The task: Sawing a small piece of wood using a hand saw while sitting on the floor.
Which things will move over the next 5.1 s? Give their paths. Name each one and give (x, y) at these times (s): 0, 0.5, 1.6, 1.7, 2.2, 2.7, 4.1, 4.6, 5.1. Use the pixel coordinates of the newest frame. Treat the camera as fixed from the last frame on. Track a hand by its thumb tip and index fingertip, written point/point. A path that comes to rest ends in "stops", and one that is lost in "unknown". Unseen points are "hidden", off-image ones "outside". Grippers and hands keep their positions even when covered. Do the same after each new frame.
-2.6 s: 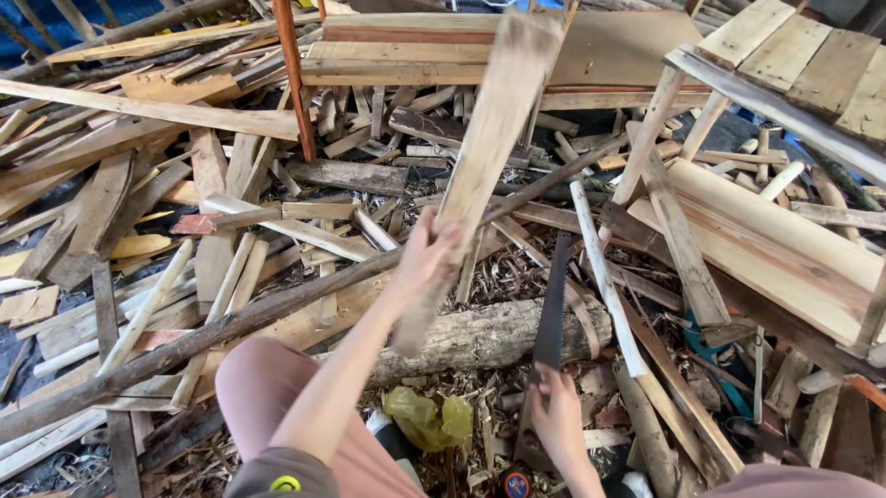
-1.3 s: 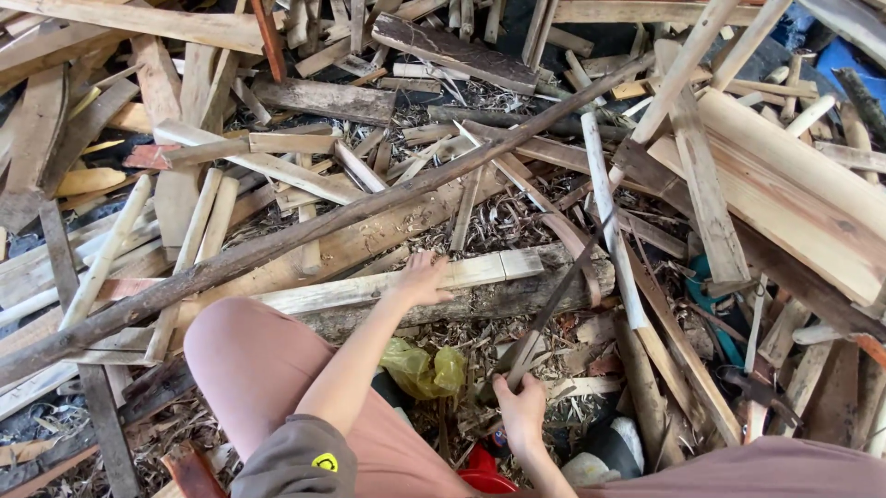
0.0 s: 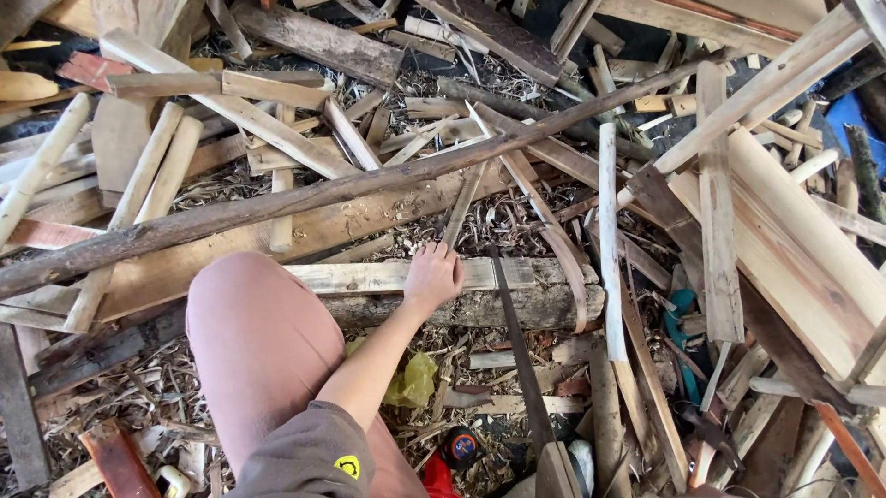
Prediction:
hand saw with wooden handle: hidden (508, 363) (511, 362) (511, 362) (517, 377) (521, 399) hidden (505, 330) (518, 404)

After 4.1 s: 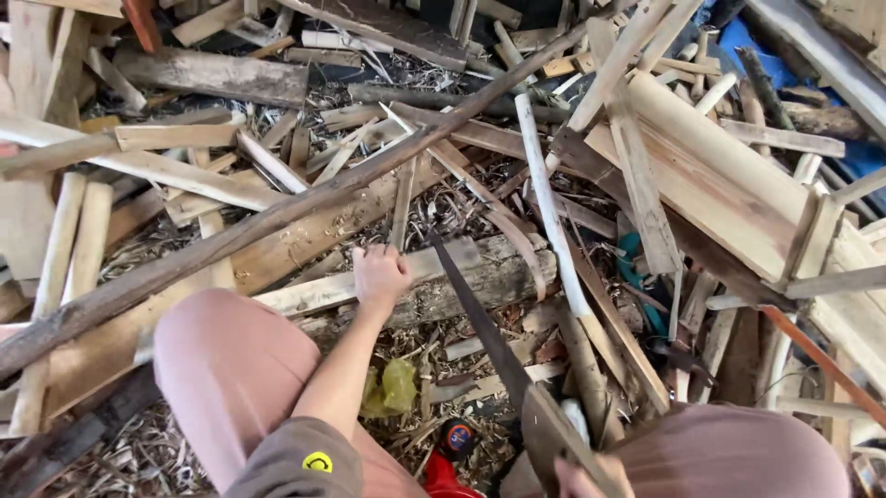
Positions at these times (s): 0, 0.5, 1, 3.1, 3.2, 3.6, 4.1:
short pale wooden plank: (325, 292) (330, 291) (341, 297) (332, 291) (333, 287) (332, 286) (333, 275)
hand saw with wooden handle: hidden (468, 309) (498, 375) (492, 380) (474, 332) (509, 383) (519, 373)
left hand: (400, 260)/(395, 258) (407, 260)/(404, 258) (408, 256)/(401, 252) (399, 258)/(396, 258) (400, 256)/(396, 258) (404, 246)/(399, 260) (405, 242)/(402, 256)

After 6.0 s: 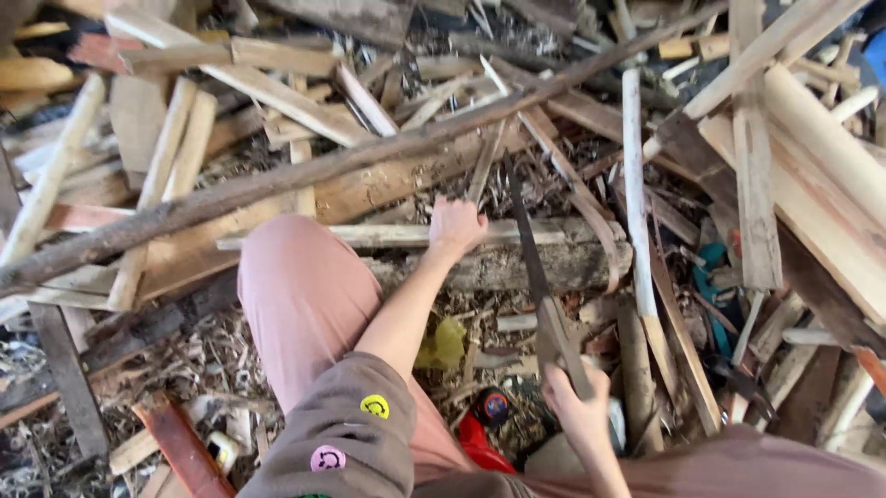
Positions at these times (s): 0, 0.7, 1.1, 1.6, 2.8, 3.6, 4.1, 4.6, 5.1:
hand saw with wooden handle: (539, 284) (536, 272) (544, 293) (561, 347) (559, 330) (547, 337) (544, 334) (541, 357) (533, 367)
left hand: (478, 210)/(468, 227) (478, 210)/(471, 225) (479, 211)/(471, 226) (481, 206)/(469, 223) (468, 217)/(478, 210) (475, 228)/(485, 217) (483, 260)/(482, 210) (489, 244)/(481, 217) (484, 218)/(477, 222)
right hand: (555, 376)/(552, 382) (547, 368)/(545, 379) (553, 384)/(551, 395) (561, 422)/(564, 432) (553, 443)/(547, 447) (543, 449)/(539, 452) (544, 437)/(539, 446) (537, 449)/(538, 443) (537, 478)/(545, 460)

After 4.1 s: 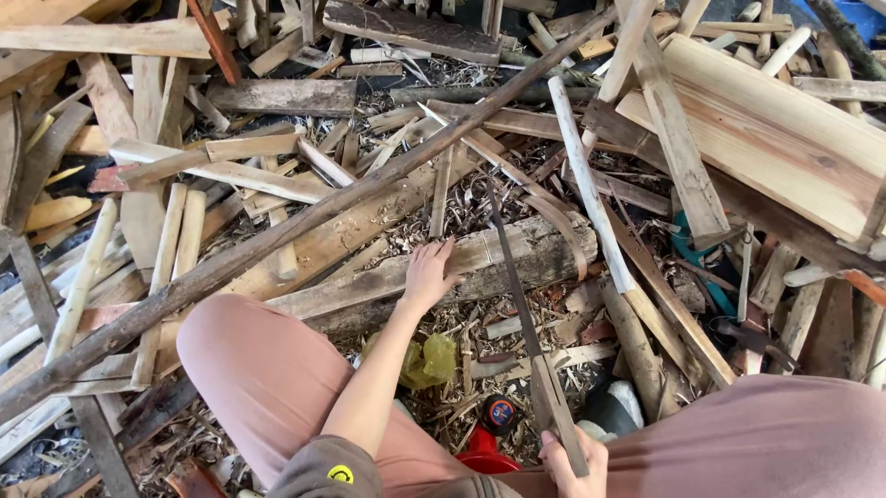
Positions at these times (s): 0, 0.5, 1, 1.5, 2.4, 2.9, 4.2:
hand saw with wooden handle: (530, 339) (530, 362) (533, 374) (527, 374) (506, 329) (513, 309) (507, 311)
left hand: (463, 281)/(452, 235) (466, 265)/(455, 242) (454, 242)/(450, 247) (450, 240)/(447, 250) (458, 243)/(454, 264) (488, 275)/(468, 252) (467, 258)/(464, 248)
right hand: (549, 442)/(547, 452) (541, 454)/(543, 448) (555, 485)/(561, 465) (555, 481)/(560, 463) (513, 412)/(515, 415) (535, 389)/(531, 399) (523, 398)/(518, 408)

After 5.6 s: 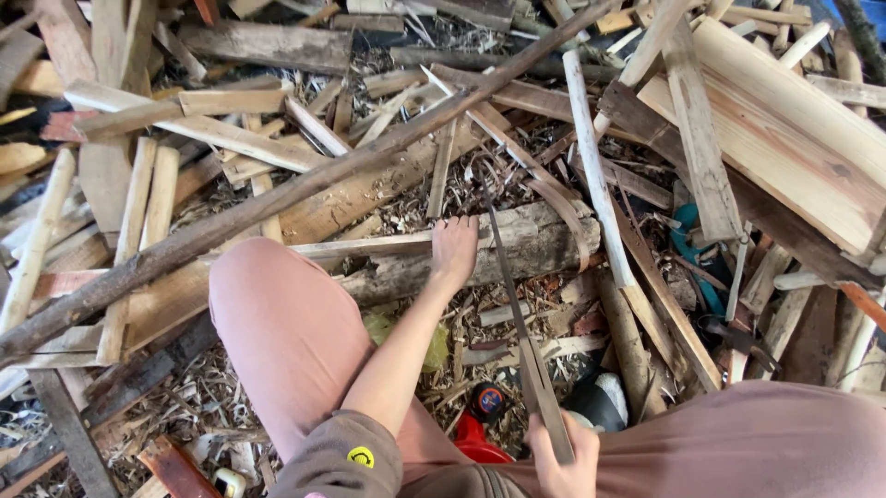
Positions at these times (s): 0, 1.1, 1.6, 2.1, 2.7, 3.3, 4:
hand saw with wooden handle: (521, 325) (541, 338) (541, 314) (545, 320) (536, 322) (535, 319) (520, 281)
right hand: (535, 424)/(528, 428) (571, 435)/(561, 454) (570, 417)/(560, 431) (580, 415)/(571, 436) (559, 424)/(550, 435) (560, 422)/(551, 427) (537, 366)/(531, 378)

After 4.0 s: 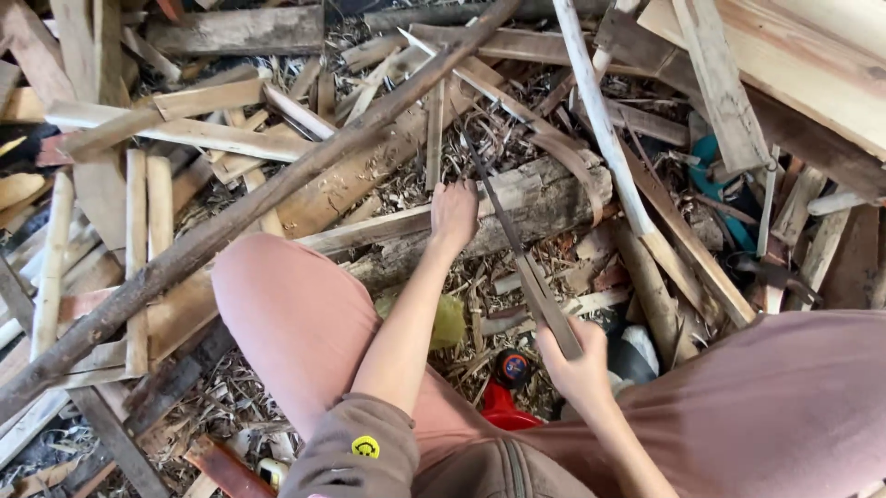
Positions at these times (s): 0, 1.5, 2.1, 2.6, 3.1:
hand saw with wooden handle: (519, 253) (539, 256) (534, 258) (531, 255) (527, 261)
left hand: (459, 197)/(461, 198) (399, 209)/(404, 200) (430, 238)/(396, 185) (428, 238)/(412, 195) (468, 198)/(448, 191)

